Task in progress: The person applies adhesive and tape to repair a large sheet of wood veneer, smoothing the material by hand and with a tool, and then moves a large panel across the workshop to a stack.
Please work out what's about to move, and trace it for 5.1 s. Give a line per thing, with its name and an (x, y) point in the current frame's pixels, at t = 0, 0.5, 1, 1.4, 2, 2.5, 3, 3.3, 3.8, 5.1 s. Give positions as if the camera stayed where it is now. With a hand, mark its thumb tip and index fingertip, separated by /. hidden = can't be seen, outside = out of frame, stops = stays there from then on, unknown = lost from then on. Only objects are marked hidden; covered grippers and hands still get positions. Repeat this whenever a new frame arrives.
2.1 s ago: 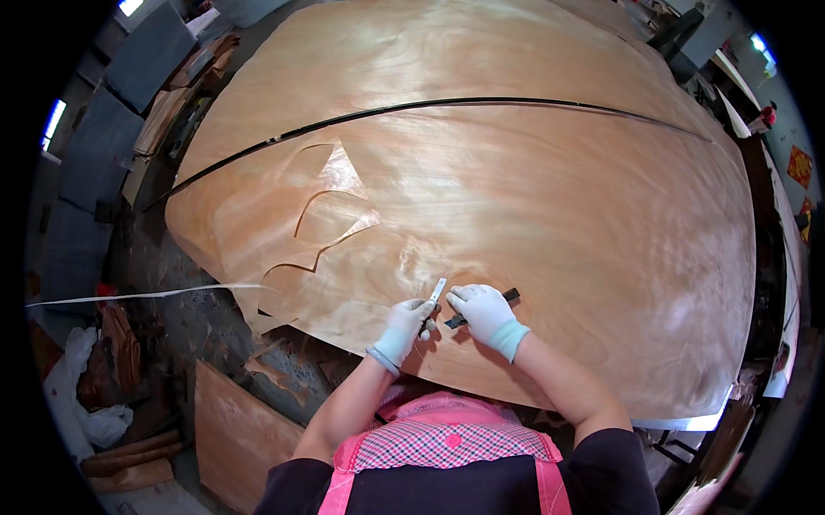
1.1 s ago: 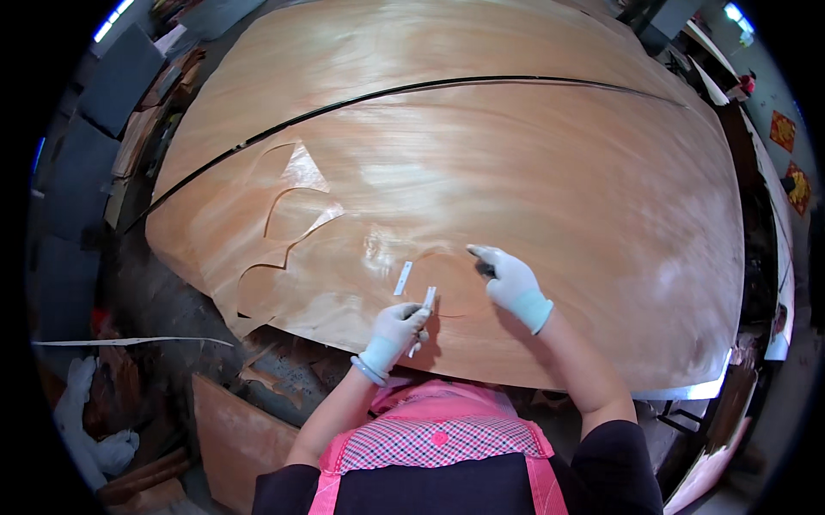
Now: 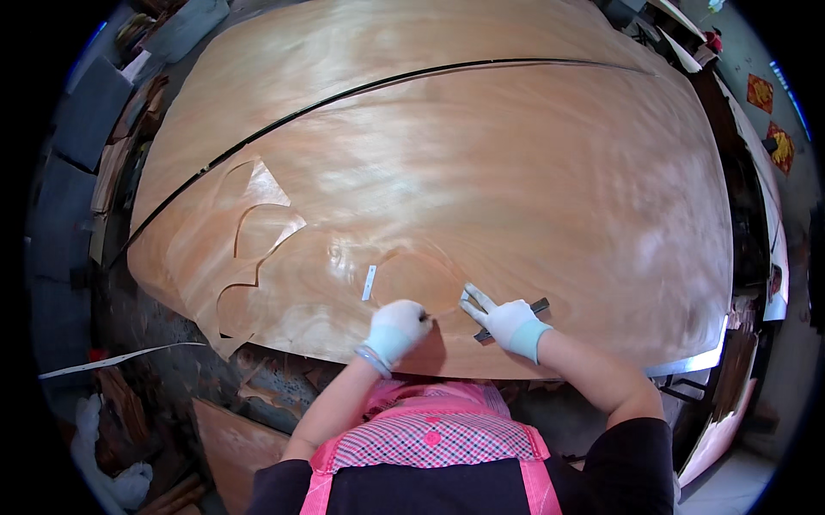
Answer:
black flat cutting knife: (513, 321) (469, 293) (460, 305) (447, 329) (329, 356) (212, 338) (124, 326) (105, 307) (131, 269) (141, 193)
long black rod: (376, 85) (376, 85) (376, 85) (376, 85) (376, 85) (376, 85) (376, 85) (376, 85) (376, 85) (153, 165)
veneer offcut with leaf-shaped cutouts: (232, 245) (232, 245) (232, 245) (232, 245) (238, 250) (226, 292) (161, 315) (136, 293) (104, 245) (111, 172)
white tape piece: hidden hidden (403, 310) (400, 318) (387, 325) (387, 325) hidden hidden hidden hidden
left hand: (432, 321)/(419, 324) (422, 281)/(417, 292) (402, 314)/(401, 327) (382, 339)/(374, 358) (222, 351)/(237, 357) (206, 386)/(205, 374) (132, 364)/(119, 344) (112, 338)/(111, 331) (78, 278)/(76, 273) (116, 201)/(123, 182)
right hand: (491, 336)/(464, 302) (451, 295)/(427, 262) (443, 313)/(416, 284) (438, 333)/(412, 303) (330, 353)/(297, 336) (199, 324)/(206, 331) (121, 340)/(127, 337) (103, 318)/(107, 315) (128, 273)/(129, 253) (138, 190)/(145, 184)

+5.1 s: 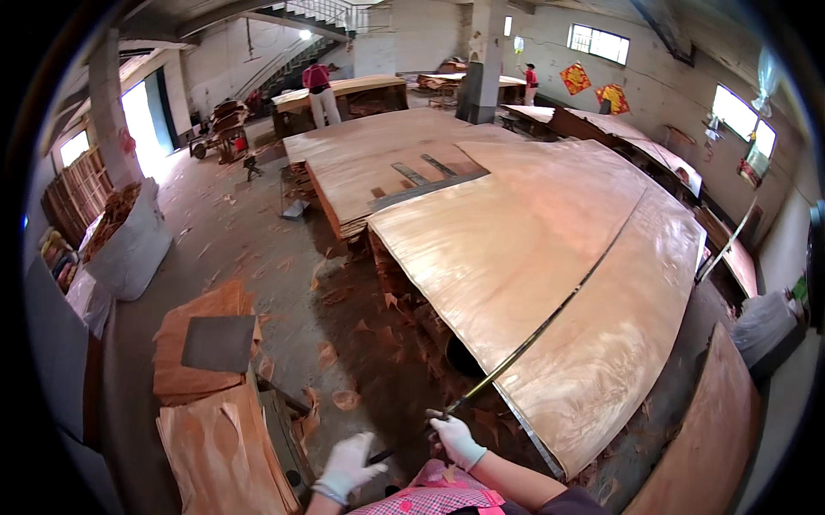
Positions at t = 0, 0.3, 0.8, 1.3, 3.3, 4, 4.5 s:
black flat cutting knife: (438, 422) (443, 403) (423, 324) (393, 243) (546, 460) outside hidden
long black rod: (548, 322) (547, 320) (526, 262) (532, 254) (490, 488) outside hidden
large veneer sheet with taped patch: (554, 290) (554, 290) (554, 290) (545, 261) (614, 316) (674, 402) (680, 438)
left hand: (385, 467)/(371, 435) (409, 433)/(402, 430) (376, 367)/(374, 366) (364, 338)/(361, 341) (442, 420)/(441, 421) (531, 468)/(540, 483) (575, 483)/(583, 482)
right hand: (432, 420)/(427, 412) (439, 400)/(432, 391) (417, 326)/(409, 321) (378, 242)/(380, 226) (563, 446)/(547, 458) unknown

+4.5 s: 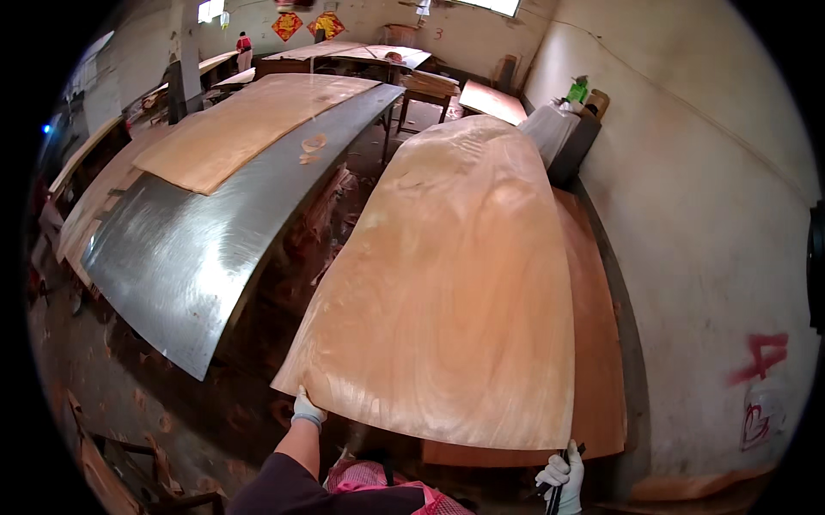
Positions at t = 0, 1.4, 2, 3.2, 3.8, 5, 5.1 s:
black flat cutting knife: (562, 465) (626, 448) (606, 464) (596, 466) hidden hidden hidden
long black rod: (554, 500) hidden hidden hidden hidden (609, 340) (603, 334)
large veneer sheet with taped patch: (451, 277) (566, 330) (534, 364) (522, 366) (536, 344) (552, 341) (503, 336)
left hand: (297, 383)/(312, 378) (433, 430)/(438, 426) (445, 456)/(444, 455) (452, 472)/(447, 467) (511, 462)/(506, 448) (491, 480)/(484, 475) (491, 487)/(484, 486)
right hand: (576, 440)/(571, 468) (625, 435)/(622, 439) (607, 446)/(604, 451) (594, 457)/(590, 459) (587, 465)/(588, 463) (605, 464)/(605, 469) (596, 462)/(594, 467)

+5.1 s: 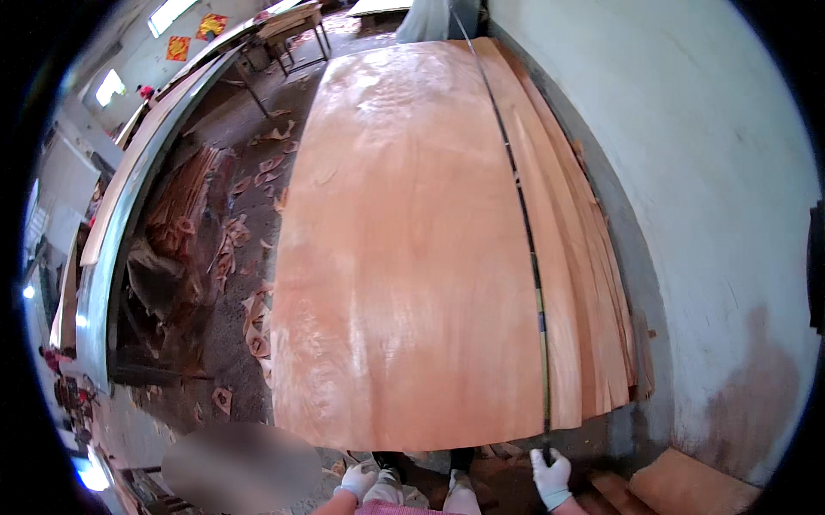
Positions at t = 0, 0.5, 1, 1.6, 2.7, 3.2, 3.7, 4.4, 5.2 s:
black flat cutting knife: hidden hidden hidden (588, 434) (527, 435) (338, 434) (321, 492) (220, 479) (157, 359)
long black rod: (522, 200) (502, 210) (492, 228) (440, 257) (409, 252) (281, 321) (270, 331) (152, 317) (86, 297)
large veneer sheet with taped patch: (412, 245) (412, 245) (412, 245) (475, 277) (412, 245) stops
left hand: (377, 474)/(375, 471) (345, 496)/(346, 497) (363, 469)/(365, 457) (410, 449)/(413, 456) (396, 489)/(398, 501) outside outside outside (147, 460)/(155, 469)
right hand: (539, 452)/(541, 458) (526, 432)/(527, 439) (486, 423)/(480, 442) (581, 426)/(581, 425) (521, 437)/(521, 429) (316, 437)/(338, 429) (310, 498)/(333, 501) (211, 478)/(223, 489) (155, 366)/(155, 363)

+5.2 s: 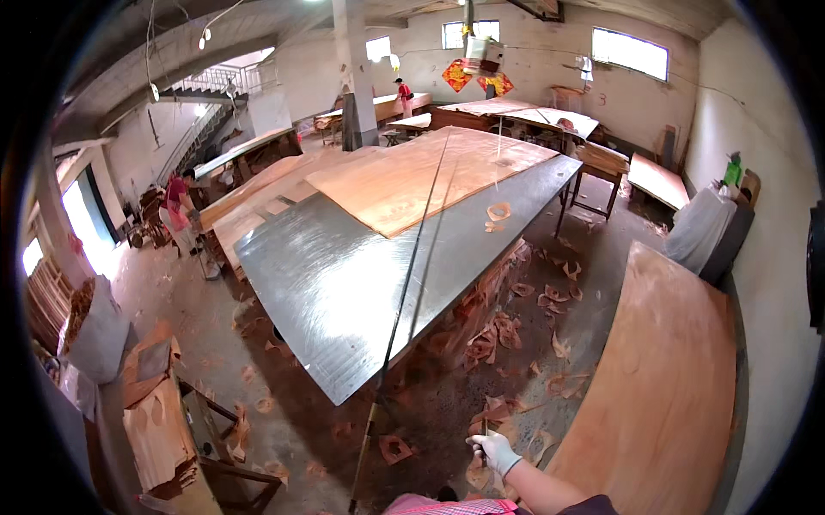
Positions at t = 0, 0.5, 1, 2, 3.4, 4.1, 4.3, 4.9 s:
black flat cutting knife: (485, 435) (479, 360) (483, 286) (489, 244) (396, 225) (430, 224) (464, 271) (424, 364)
long black rod: (406, 286) (383, 255) (382, 219) (356, 223) (338, 230) (329, 228) (352, 219) (401, 240)
large veneer sheet with knot hole: (432, 171) (432, 171) (432, 171) (432, 171) (416, 179) (421, 180) (427, 205) (412, 231)
small ring-shaped veneer scrap: (498, 211) (498, 211) (498, 211) (489, 269) hidden hidden hidden hidden
left hand: (359, 500)/(358, 511) (349, 428)/(346, 441) (363, 371)/(363, 381) (387, 336)/(391, 344) (400, 361)/(408, 367) (384, 370)/(387, 383) (369, 358)/(371, 370) (352, 374)/(360, 392)
right hand: (474, 437)/(472, 433) (472, 361)/(472, 358) (482, 291)/(481, 287) (496, 244)/(492, 247) (392, 229)/(389, 215) (420, 225)/(419, 227) (453, 275)/(450, 278) (415, 368)/(414, 376)

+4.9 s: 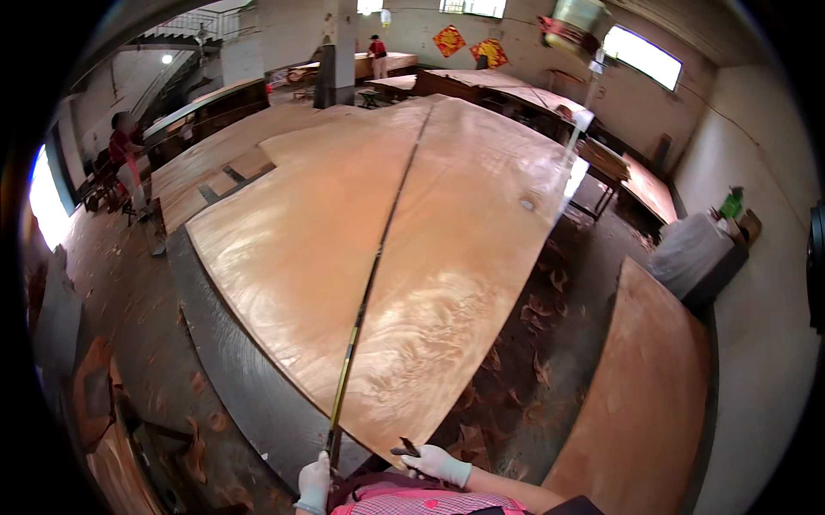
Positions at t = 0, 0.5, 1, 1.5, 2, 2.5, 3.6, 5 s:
black flat cutting knife: (410, 449) (340, 514) outside (278, 514) outside (487, 510) (612, 345) (513, 234)
long black rod: (376, 260) (323, 314) (336, 303) stops
veneer offcut with leaf-shaped cutouts: (119, 474) (119, 474) (119, 474) (123, 493) (114, 467) (208, 385) (533, 213) (489, 235)
large veneer sheet with knot hole: (393, 251) (315, 314) (377, 237) stops
left hand: (321, 454)/(332, 475) (279, 507)/outside outside outside (90, 452)/(100, 463) (211, 379)/(220, 386) (540, 189)/(541, 189) (509, 278)/(490, 284)
right hand: (400, 457)/(398, 461) outside/(332, 514) outside/(325, 514) outside outside (476, 504)/(466, 496) (608, 342)/(605, 338) (519, 233)/(510, 225)

